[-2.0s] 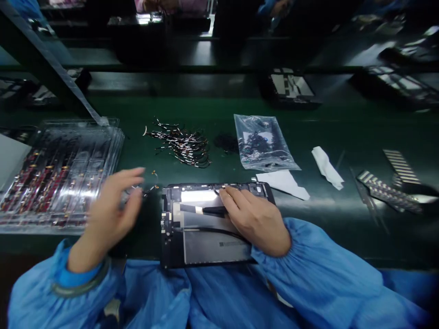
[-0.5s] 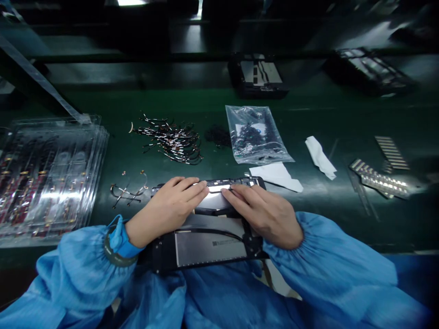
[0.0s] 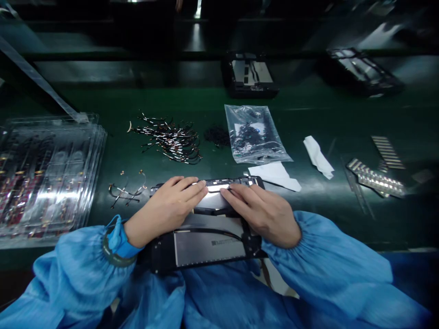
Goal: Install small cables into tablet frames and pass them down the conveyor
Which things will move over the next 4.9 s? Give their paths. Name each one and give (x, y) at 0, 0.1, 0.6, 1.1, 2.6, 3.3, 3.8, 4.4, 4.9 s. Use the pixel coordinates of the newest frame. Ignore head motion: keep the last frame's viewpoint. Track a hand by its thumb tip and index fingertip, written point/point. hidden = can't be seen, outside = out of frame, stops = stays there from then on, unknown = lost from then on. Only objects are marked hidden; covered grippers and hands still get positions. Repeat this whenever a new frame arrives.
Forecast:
black tablet frame with screen: (207, 225) (207, 225) (211, 225) (158, 152) (226, 249) (143, 59) (63, 63) stops
black foam pad: hidden hidden (271, 244) (225, 234) (232, 252) (149, 74) (64, 75) stops
black tweezers: hidden hidden (273, 207) (298, 227) (305, 230) (226, 111) (176, 38) (222, 138) (215, 153)
left hand: (191, 201)/(207, 192) (192, 201)/(207, 192) (200, 190)/(195, 186) (203, 187)/(188, 213) (203, 199)/(199, 185) (145, 206)/(143, 189) (142, 200)/(148, 187) (159, 202)/(167, 191) (166, 205)/(172, 193)
right hand: (237, 199)/(223, 191) (238, 198)/(223, 190) (263, 203)/(261, 200) (271, 217)/(258, 209) (277, 225)/(264, 204) (204, 69)/(206, 68) (170, 53)/(184, 69) (215, 141)/(217, 143) (211, 151)/(210, 152)

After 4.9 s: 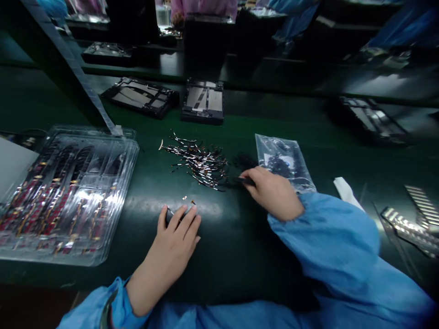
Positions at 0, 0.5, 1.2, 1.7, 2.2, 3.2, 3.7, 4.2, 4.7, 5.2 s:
black tweezers: (246, 181) (257, 194) (211, 218) (213, 232) (210, 233) (251, 201) (251, 197) (254, 196) (200, 210) (202, 226)
left hand: (194, 232)/(201, 219) (198, 231)/(204, 220) (203, 239)/(208, 228) (199, 238)/(208, 228) (196, 237)/(208, 226) (200, 233)/(205, 222) (193, 227)/(196, 214) (195, 230)/(198, 218) stops
right hand: (243, 179)/(239, 179) (251, 193)/(247, 192) (207, 208)/(205, 209) (211, 214)/(201, 209) (208, 217)/(198, 210) (247, 200)/(246, 200) (241, 193)/(243, 196) (243, 195)/(243, 197) (192, 203)/(191, 204) (199, 213)/(188, 207)

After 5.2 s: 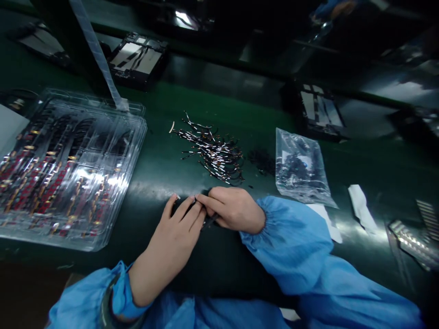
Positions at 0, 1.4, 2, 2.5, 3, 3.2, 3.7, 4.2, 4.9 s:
black tweezers: (211, 219) (209, 215) (286, 192) (258, 198) (258, 199) (247, 210) (222, 228) (217, 245) (223, 240)
thin small cable: hidden (199, 193) (219, 188) stops
thin small cable: hidden hidden (183, 207) (189, 206) (191, 207) (191, 207) (192, 207) (192, 207) (196, 203)
left hand: (199, 224)/(206, 210) (197, 224)/(202, 214) (210, 247)/(209, 241) (217, 250)/(219, 236) (213, 246)/(215, 234) (216, 247)/(215, 234) (217, 253)/(215, 232) (216, 250)/(217, 231) (199, 228)/(201, 218)
right hand: (209, 205)/(197, 198) (207, 204)/(197, 196) (270, 184)/(267, 184) (252, 192)/(249, 194) (251, 197)/(250, 197) (238, 206)/(236, 209) (219, 216)/(217, 218) (222, 230)/(216, 215) (237, 229)/(219, 209)

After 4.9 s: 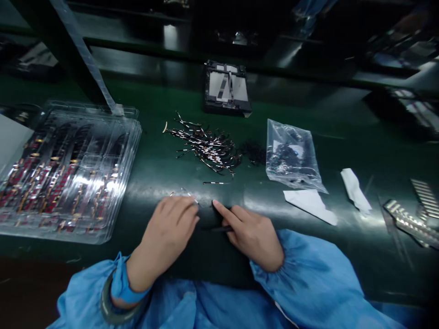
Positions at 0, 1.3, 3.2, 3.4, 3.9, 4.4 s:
black tweezers: (219, 229) (258, 208) (258, 198) (263, 199) (232, 223) (229, 244)
thin small cable: (192, 197) (210, 179) stops
thin small cable: hidden hidden (214, 218) (207, 219) (197, 215) (195, 214)
left hand: (195, 218)/(196, 209) (225, 214)/(229, 217) (217, 212)/(218, 208) (181, 208)/(197, 195) (219, 247)/(226, 234) (216, 249)/(222, 240)
right hand: (232, 218)/(214, 201) (260, 199)/(251, 192) (252, 199)/(246, 198) (252, 197)/(247, 197) (226, 213)/(223, 215) (232, 227)/(220, 214)

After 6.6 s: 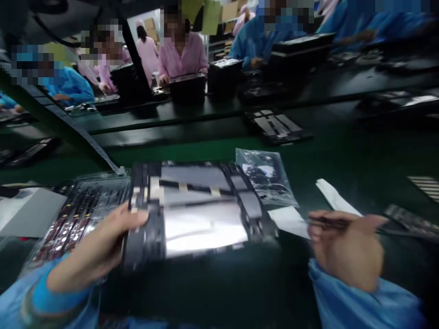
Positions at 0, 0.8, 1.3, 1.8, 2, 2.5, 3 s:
black tweezers: (336, 222) (296, 203) (301, 202) (293, 204) (290, 204) (315, 212) (268, 216)
black tablet frame with screen: (199, 210) (210, 274) (221, 280) stops
left hand: (150, 212)/(164, 206) (167, 244)/(167, 228) (256, 198)/(253, 189) (256, 195)/(255, 195) (257, 195)/(255, 196) (259, 212)/(263, 202) (242, 237)/(245, 233)
right hand: (354, 209)/(320, 217) (270, 198)/(273, 198) (275, 197)/(277, 198) (268, 200)/(271, 199) (267, 200)/(269, 200) (276, 204)/(278, 207) (252, 212)/(254, 217)

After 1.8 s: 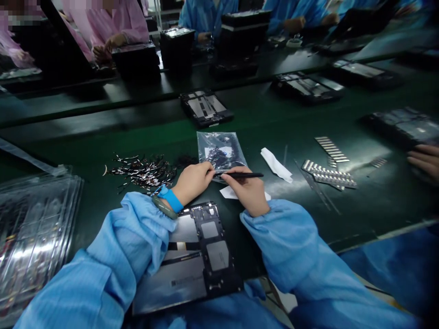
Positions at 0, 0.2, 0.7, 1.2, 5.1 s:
black tweezers: (241, 175) (239, 175) (256, 178) (218, 190) hidden
left hand: (213, 172)/(212, 173) (214, 172)/(213, 174) (215, 188)/(218, 177) (199, 216)/(202, 211) unknown
right hand: (222, 175)/(225, 174) (221, 175)/(224, 175) (227, 177)/(230, 179) (204, 189)/(209, 194) unknown

